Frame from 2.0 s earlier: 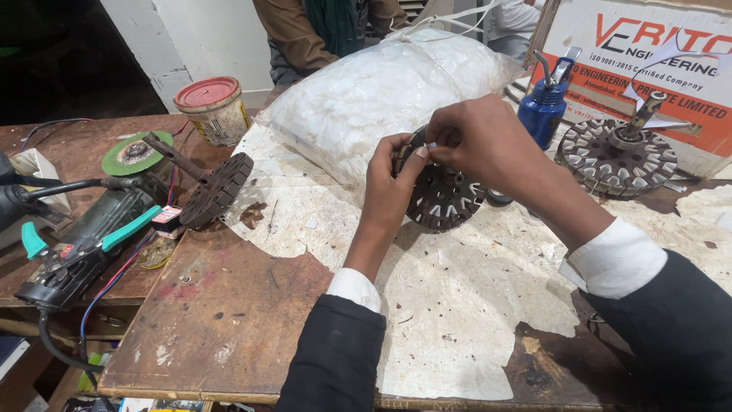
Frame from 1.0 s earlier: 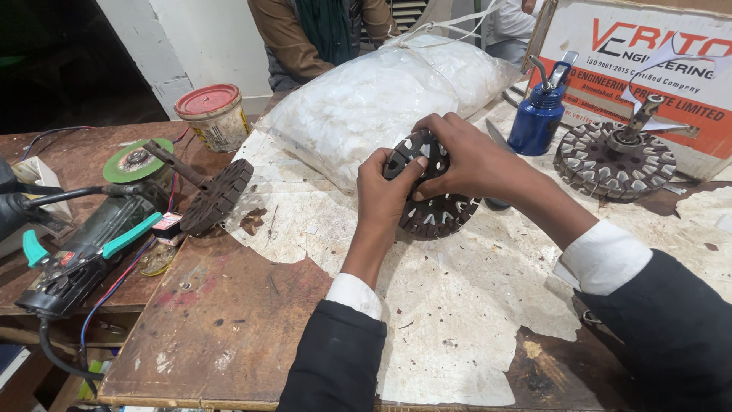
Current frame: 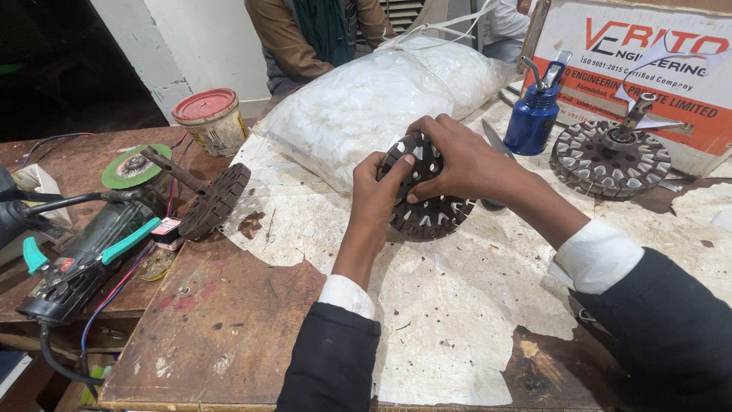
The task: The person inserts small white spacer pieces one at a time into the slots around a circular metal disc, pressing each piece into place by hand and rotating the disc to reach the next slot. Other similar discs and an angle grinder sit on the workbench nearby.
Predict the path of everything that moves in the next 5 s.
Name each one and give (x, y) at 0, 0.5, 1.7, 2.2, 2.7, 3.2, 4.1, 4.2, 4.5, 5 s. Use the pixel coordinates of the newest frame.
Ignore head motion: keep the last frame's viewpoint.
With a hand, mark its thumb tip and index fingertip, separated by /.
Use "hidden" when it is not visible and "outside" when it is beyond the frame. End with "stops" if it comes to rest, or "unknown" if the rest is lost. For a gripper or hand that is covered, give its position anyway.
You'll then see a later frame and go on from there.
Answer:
slotted metal disc with shaft: (428, 185) (430, 185) (444, 177) stops
small white spacer piece: hidden hidden hidden hidden hidden (348, 167) (349, 170) (350, 168) (350, 169) (362, 177)
left hand: (411, 157)/(408, 166) (381, 143)/(403, 158) (367, 183)/(352, 168) (371, 184)/(358, 177) (354, 169)/(345, 177) (347, 168)/(340, 175) (348, 168)/(344, 169) (347, 169)/(343, 168) (347, 171)/(343, 168) (357, 171)/(354, 167)
right hand: (413, 201)/(412, 136) (418, 195)/(408, 135) (432, 141)/(432, 119) (443, 162)/(439, 132) (449, 169)/(446, 134) (446, 169)/(441, 134) stops

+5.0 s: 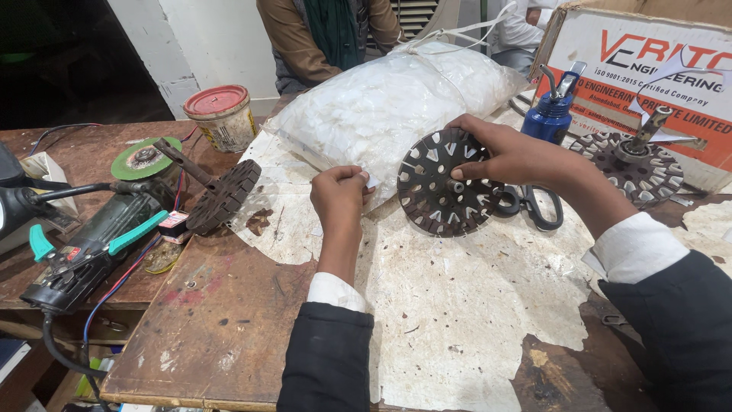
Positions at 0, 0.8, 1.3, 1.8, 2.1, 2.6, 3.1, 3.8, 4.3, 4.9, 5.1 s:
small white spacer piece: (369, 179) (356, 168) (361, 130) (414, 141) (411, 138) (422, 132) (417, 138) (418, 147) (413, 152) (409, 155) (405, 151)
left hand: (365, 173)/(362, 169) (347, 164)/(328, 155) (354, 135)/(339, 124) (412, 146)/(405, 124) (415, 149)/(413, 142) (406, 139)/(410, 133) (413, 145)/(410, 136) (412, 147)/(414, 143) (407, 150)/(409, 143) (406, 151)/(413, 127) (403, 150)/(410, 138)
right hand: (453, 174)/(446, 137) (452, 173)/(445, 133) (436, 163)/(433, 111) (423, 141)/(421, 130) (420, 139)/(417, 135) (429, 141)/(432, 136) (428, 146)/(429, 140) (428, 152)/(430, 151) (422, 169)/(417, 139) (451, 136)/(452, 129) (459, 126)/(457, 120)

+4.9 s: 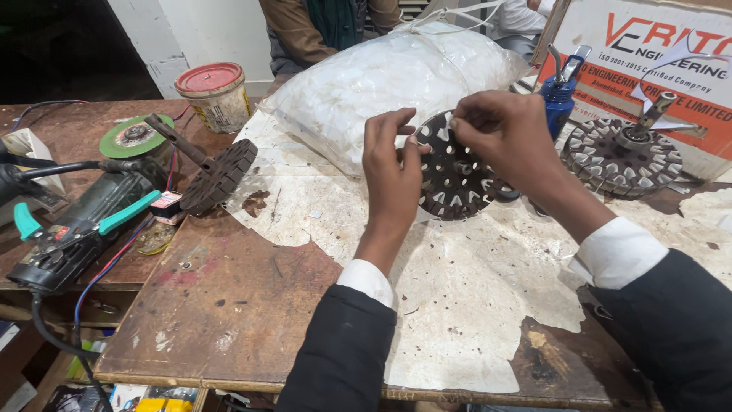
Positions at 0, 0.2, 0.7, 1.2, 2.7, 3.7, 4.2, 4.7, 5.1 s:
slotted metal disc with shaft: (454, 165) (455, 164) (462, 162) (454, 166) (446, 171) (441, 173) (445, 171) (448, 179) (448, 180)
small white spacer piece: (413, 140) (409, 135) (428, 150) (435, 144) (436, 151) (425, 147) hidden hidden hidden
left hand: (410, 135)/(417, 111) (407, 134)/(415, 122) (422, 146)/(427, 138) (430, 148)/(432, 130) (439, 145)/(425, 133) (427, 143)/(422, 146) (403, 136)/(415, 153) (421, 150)/(426, 146) (411, 144)/(422, 153)
right hand: (455, 122)/(456, 115) (464, 112)/(462, 105) (443, 160)/(434, 142) (455, 144)/(447, 128) (435, 174)/(435, 114) (425, 181)/(432, 117) (426, 174)/(429, 118) (442, 146)/(431, 127) (443, 151)/(430, 130)

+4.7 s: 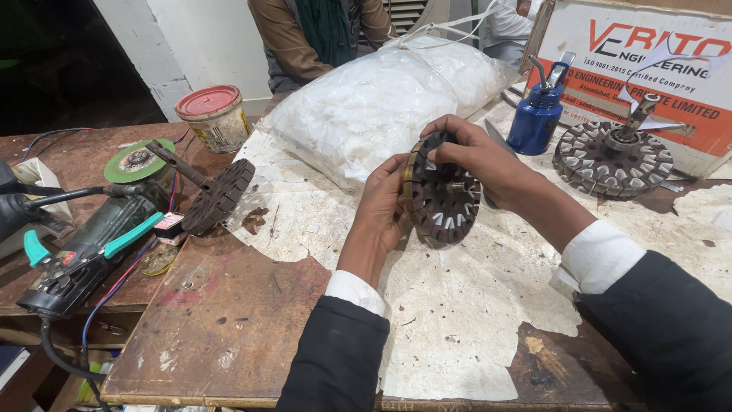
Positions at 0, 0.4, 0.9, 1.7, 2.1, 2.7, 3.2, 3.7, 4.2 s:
small white spacer piece: hidden hidden hidden hidden (348, 175) (341, 172) (346, 146) (410, 134) (419, 130)
left hand: (415, 161)/(420, 156) (405, 155)/(416, 163) (404, 155)/(415, 165) (351, 163)/(326, 159) (361, 170)/(351, 176) (352, 167)/(354, 165) (360, 136)/(364, 139) (404, 137)/(419, 117) (390, 130)/(394, 134)
right hand: (435, 156)/(423, 138) (436, 160)/(423, 141) (434, 161)/(420, 141) (445, 144)/(430, 138) (442, 146)/(428, 141) (442, 145)/(429, 142) (436, 146)/(424, 139) (427, 143)/(423, 117) (434, 135)/(436, 128)

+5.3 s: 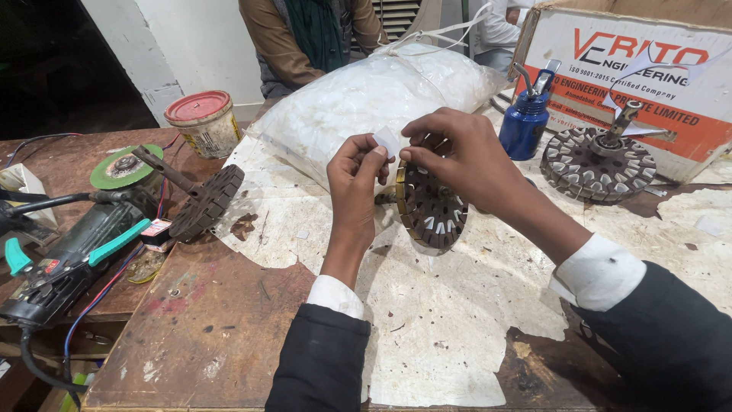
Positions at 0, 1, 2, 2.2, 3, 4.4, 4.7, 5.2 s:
slotted metal disc with shaft: (432, 191) (432, 191) (432, 191) (432, 191) (437, 193) (432, 185) (421, 191) (418, 191)
small white spacer piece: (387, 143) (406, 142) (404, 152) (402, 149) (427, 174) (406, 179) (396, 172) (406, 167)
left hand: (383, 149)/(385, 146) (402, 143)/(402, 133) (394, 145)/(394, 147) (396, 147)/(398, 151) (417, 172)/(420, 153) (405, 178)/(404, 147) (396, 168)/(393, 150) (409, 161)/(392, 151)
right hand: (406, 155)/(406, 137) (422, 143)/(413, 132) (413, 168)/(405, 143) (415, 169)/(407, 146) (439, 179)/(426, 166) (429, 173)/(422, 145) (410, 188)/(411, 129) (409, 186)/(410, 137)

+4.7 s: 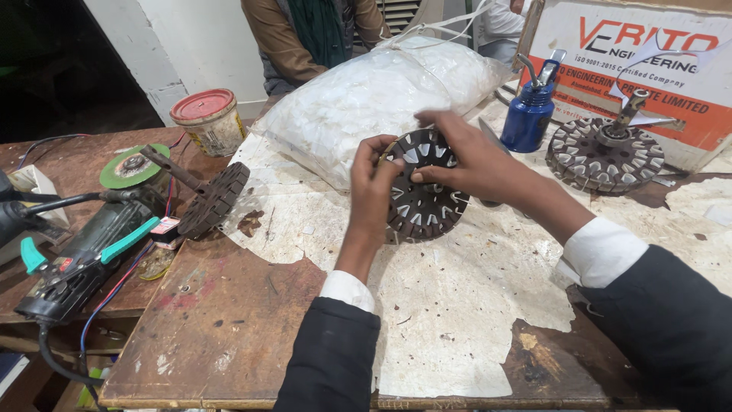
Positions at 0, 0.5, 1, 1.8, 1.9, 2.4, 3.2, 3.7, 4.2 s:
slotted metal disc with shaft: (426, 184) (422, 185) (423, 184) (423, 184) (424, 184) (422, 184) (446, 172) (442, 177) (438, 177)
left hand: (400, 162)/(397, 144) (413, 155)/(396, 145) (413, 156)/(397, 147) (398, 142)/(405, 147) (377, 142)/(401, 152) (415, 159)/(403, 163) (348, 175)/(348, 171) (365, 176)/(358, 178) (363, 171)/(359, 171)
right hand: (415, 181)/(415, 123) (414, 179)/(413, 130) (414, 179)/(414, 130) (414, 179)/(415, 130) (413, 178)/(414, 130) (413, 179)/(414, 132) (440, 160)/(442, 134) (436, 165)/(438, 139) (433, 167)/(437, 142)

